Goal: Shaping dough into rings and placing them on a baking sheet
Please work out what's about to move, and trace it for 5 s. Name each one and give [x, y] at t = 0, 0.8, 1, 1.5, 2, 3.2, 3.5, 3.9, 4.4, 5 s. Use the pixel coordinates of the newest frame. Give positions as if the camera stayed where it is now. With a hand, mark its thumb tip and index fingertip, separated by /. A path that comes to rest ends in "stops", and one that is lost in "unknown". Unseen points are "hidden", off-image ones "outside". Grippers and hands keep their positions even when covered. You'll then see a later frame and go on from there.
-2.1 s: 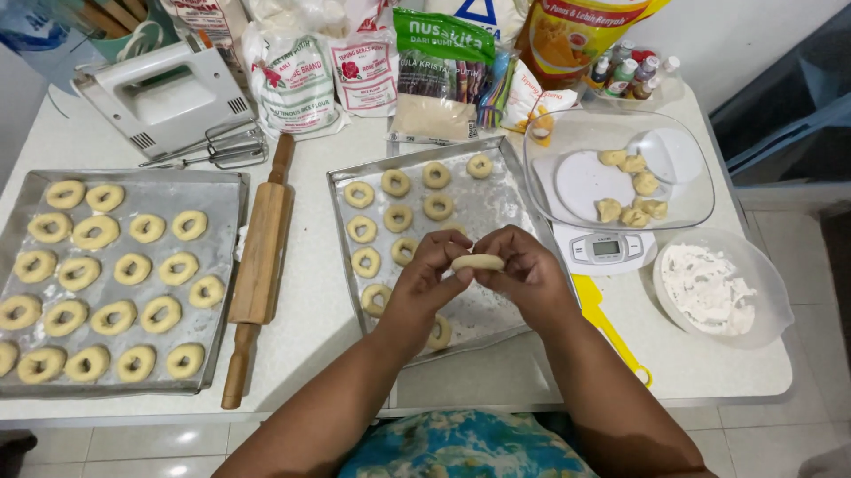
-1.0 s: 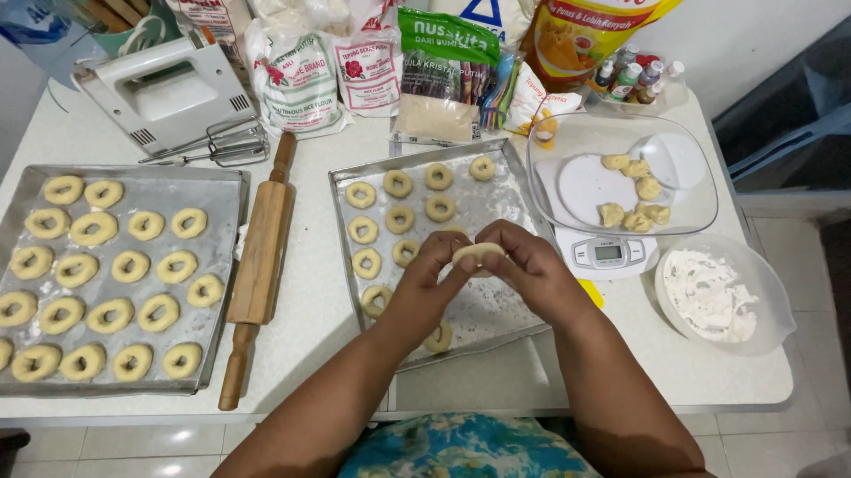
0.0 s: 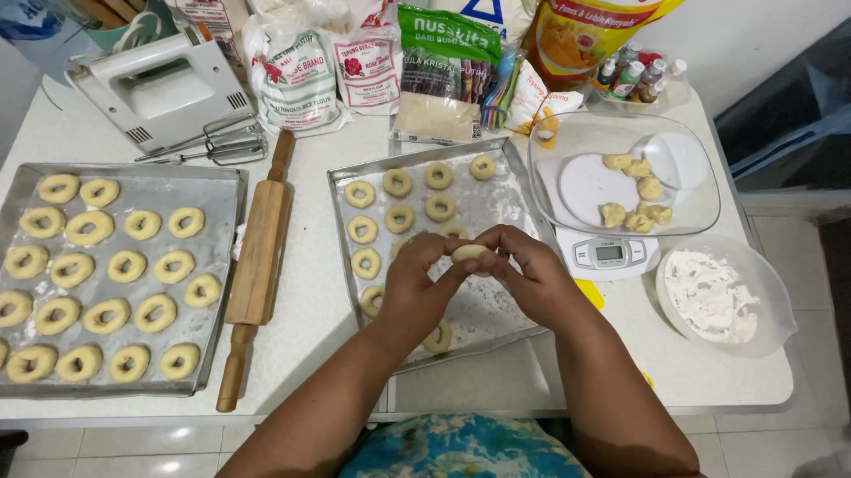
left hand: [475, 261]/[471, 250] [452, 246]/[457, 265] [464, 261]/[468, 286] [483, 268]/[475, 247] [464, 253]/[471, 273] [471, 250]/[472, 232] [443, 241]/[439, 225] [464, 259]/[449, 232] [471, 264]/[455, 228] [465, 258]/[462, 241]
right hand: [482, 251]/[471, 254] [463, 265]/[470, 270] [486, 237]/[480, 255] [480, 243]/[479, 260] [483, 239]/[483, 259] [471, 245]/[469, 234] [459, 269]/[464, 232] [486, 246]/[481, 233] [491, 245]/[488, 244] [475, 260]/[474, 250]

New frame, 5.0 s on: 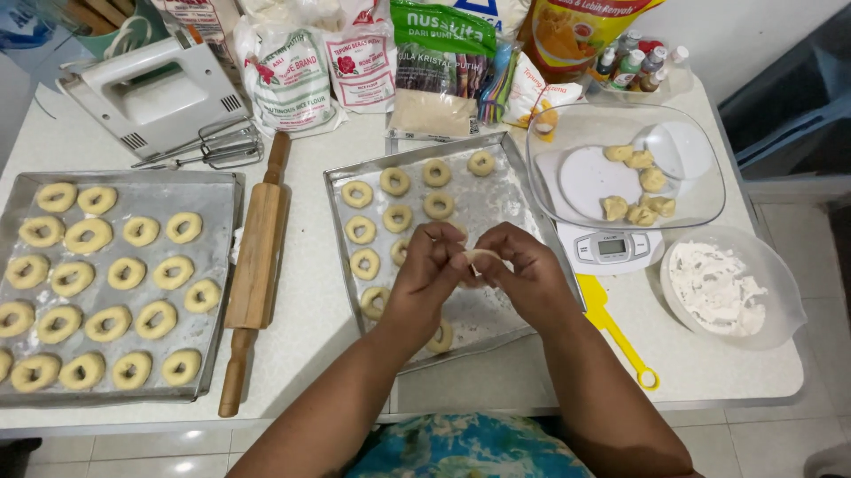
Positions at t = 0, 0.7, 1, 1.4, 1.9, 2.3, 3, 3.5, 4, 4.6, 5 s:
pale dough ring: [479, 262] [474, 261] [479, 253] [481, 250] [479, 251] [475, 259] [453, 277] stops
pale dough piece: [613, 207] [613, 207] [613, 207] [613, 207] [613, 207] [613, 207] [613, 207] [613, 207] [612, 206] [485, 256] [469, 259]
left hand: [462, 257]/[459, 240] [459, 254]/[454, 234] [475, 268]/[465, 239] [484, 279]/[469, 235] [476, 271]/[458, 228] [445, 256]/[428, 222] [428, 247]/[414, 215] [428, 247]/[418, 217] [419, 250]/[418, 218] [488, 266]/[485, 238] [465, 259]/[463, 236]
right hand: [472, 259]/[471, 248] [473, 259]/[479, 239] [484, 249]/[483, 250] [490, 245]/[486, 242] [483, 252]/[485, 244] [470, 256]/[474, 245] [465, 257]/[460, 254] [651, 173]/[634, 159] [612, 220]/[618, 204] [485, 264]/[484, 244] [470, 284]/[476, 235]

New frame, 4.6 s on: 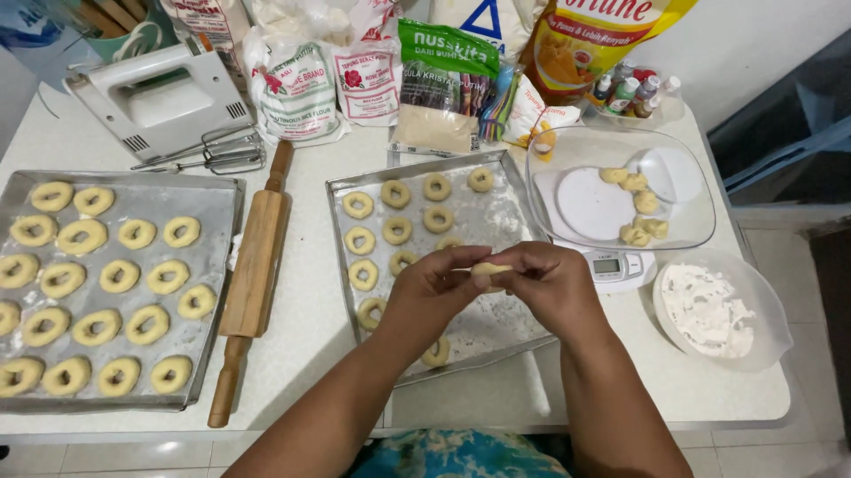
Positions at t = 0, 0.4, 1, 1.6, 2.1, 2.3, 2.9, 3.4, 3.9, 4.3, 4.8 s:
pale dough piece: [489, 270] [473, 272] [457, 266] [465, 276] [466, 279] [454, 277] [454, 267] [465, 273] [482, 273] [463, 262] [466, 274]
left hand: [490, 280]/[488, 252] [468, 272]/[466, 249] [451, 266]/[451, 251] [457, 281]/[460, 260] [475, 284]/[462, 263] [457, 272]/[465, 258] [454, 282]/[450, 251] [464, 285]/[462, 260] [481, 280]/[483, 249] [460, 268]/[460, 254] [468, 282]/[472, 261]
right hand: [486, 278]/[486, 258] [471, 297]/[478, 248] [468, 286]/[459, 263] [466, 289]/[475, 246] [489, 281]/[475, 270] [465, 298]/[471, 250] [471, 281]/[457, 274] [484, 279]/[476, 277] [499, 262]/[493, 254] [481, 278]/[472, 262] [482, 290]/[471, 262]

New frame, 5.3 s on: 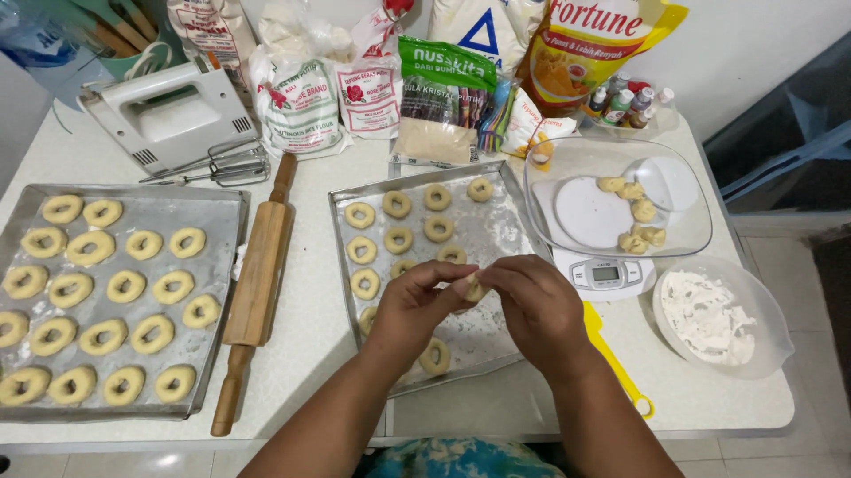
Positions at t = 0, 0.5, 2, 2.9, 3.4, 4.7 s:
pale dough piece: [475, 287] [458, 282] [466, 294] [475, 299] [472, 288] [473, 287]
left hand: [466, 284]/[474, 270] [459, 287]/[458, 267] [459, 287]/[467, 269] [476, 305]/[477, 283] [469, 292]/[473, 267] [475, 291]/[466, 293]
right hand: [496, 274]/[481, 270] [476, 281]/[469, 277] [496, 291]/[478, 280] [489, 297]/[480, 303] [479, 294]/[482, 259] [479, 287]/[477, 280]

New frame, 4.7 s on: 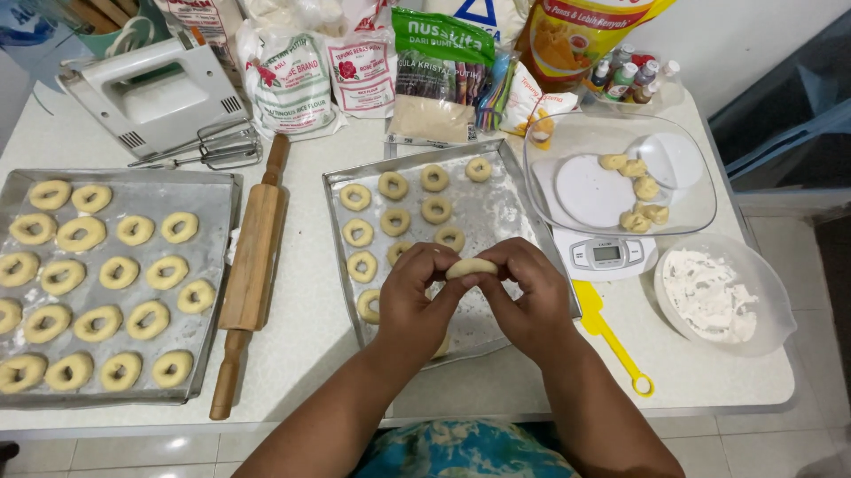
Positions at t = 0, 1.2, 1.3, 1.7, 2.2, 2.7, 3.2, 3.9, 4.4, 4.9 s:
left hand: [472, 273]/[463, 275] [476, 283]/[471, 289] [471, 276]/[470, 285] [476, 281]/[469, 294] [458, 266]/[468, 285] [471, 264]/[470, 277] [478, 279]/[472, 287] [472, 269]/[476, 272] [471, 274]/[470, 269] [462, 267]/[464, 267]
right hand: [477, 268]/[475, 261] [487, 273]/[481, 283] [485, 277]/[484, 285] [481, 277]/[479, 278] [476, 271]/[476, 268] [478, 280]/[484, 227] [485, 267]/[476, 254] [468, 281]/[474, 261] [473, 289]/[478, 280] [484, 294]/[483, 260]

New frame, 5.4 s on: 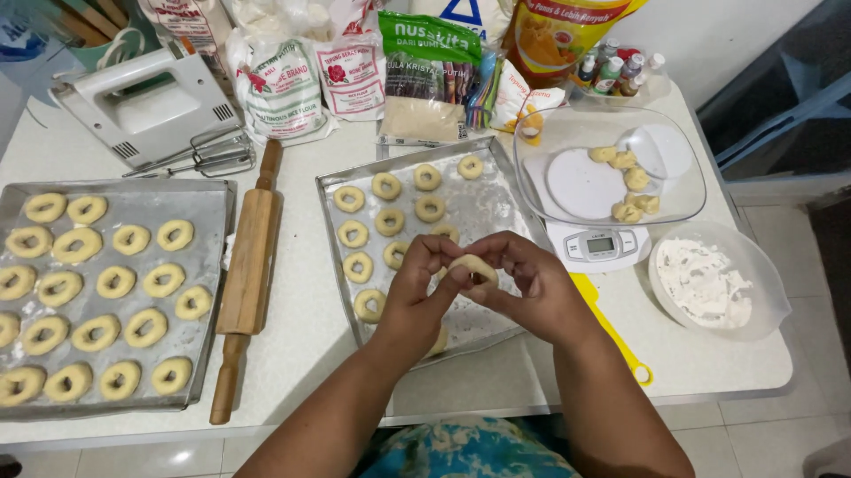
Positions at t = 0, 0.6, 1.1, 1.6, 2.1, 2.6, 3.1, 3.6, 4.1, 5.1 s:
pale dough piece: [471, 271] [471, 252] [460, 261] [471, 279] [472, 278] [472, 273] [463, 279] [476, 278] [469, 326] [470, 319]
left hand: [461, 266]/[457, 252] [451, 255]/[453, 235] [438, 256]/[453, 250] [457, 270]/[454, 273] [424, 247]/[459, 263] [457, 260]/[463, 258] [456, 262]/[444, 245] [463, 273]/[447, 245] [399, 252]/[375, 228] [372, 246]/[352, 222]
right hand: [468, 292]/[466, 252] [474, 262]/[480, 247] [516, 229]/[498, 217] [477, 276]/[480, 267] [500, 266]/[478, 246] [491, 263]/[477, 244] [470, 275]/[472, 245] [481, 264]/[482, 253] [465, 318]/[462, 314] [649, 129]/[634, 128]

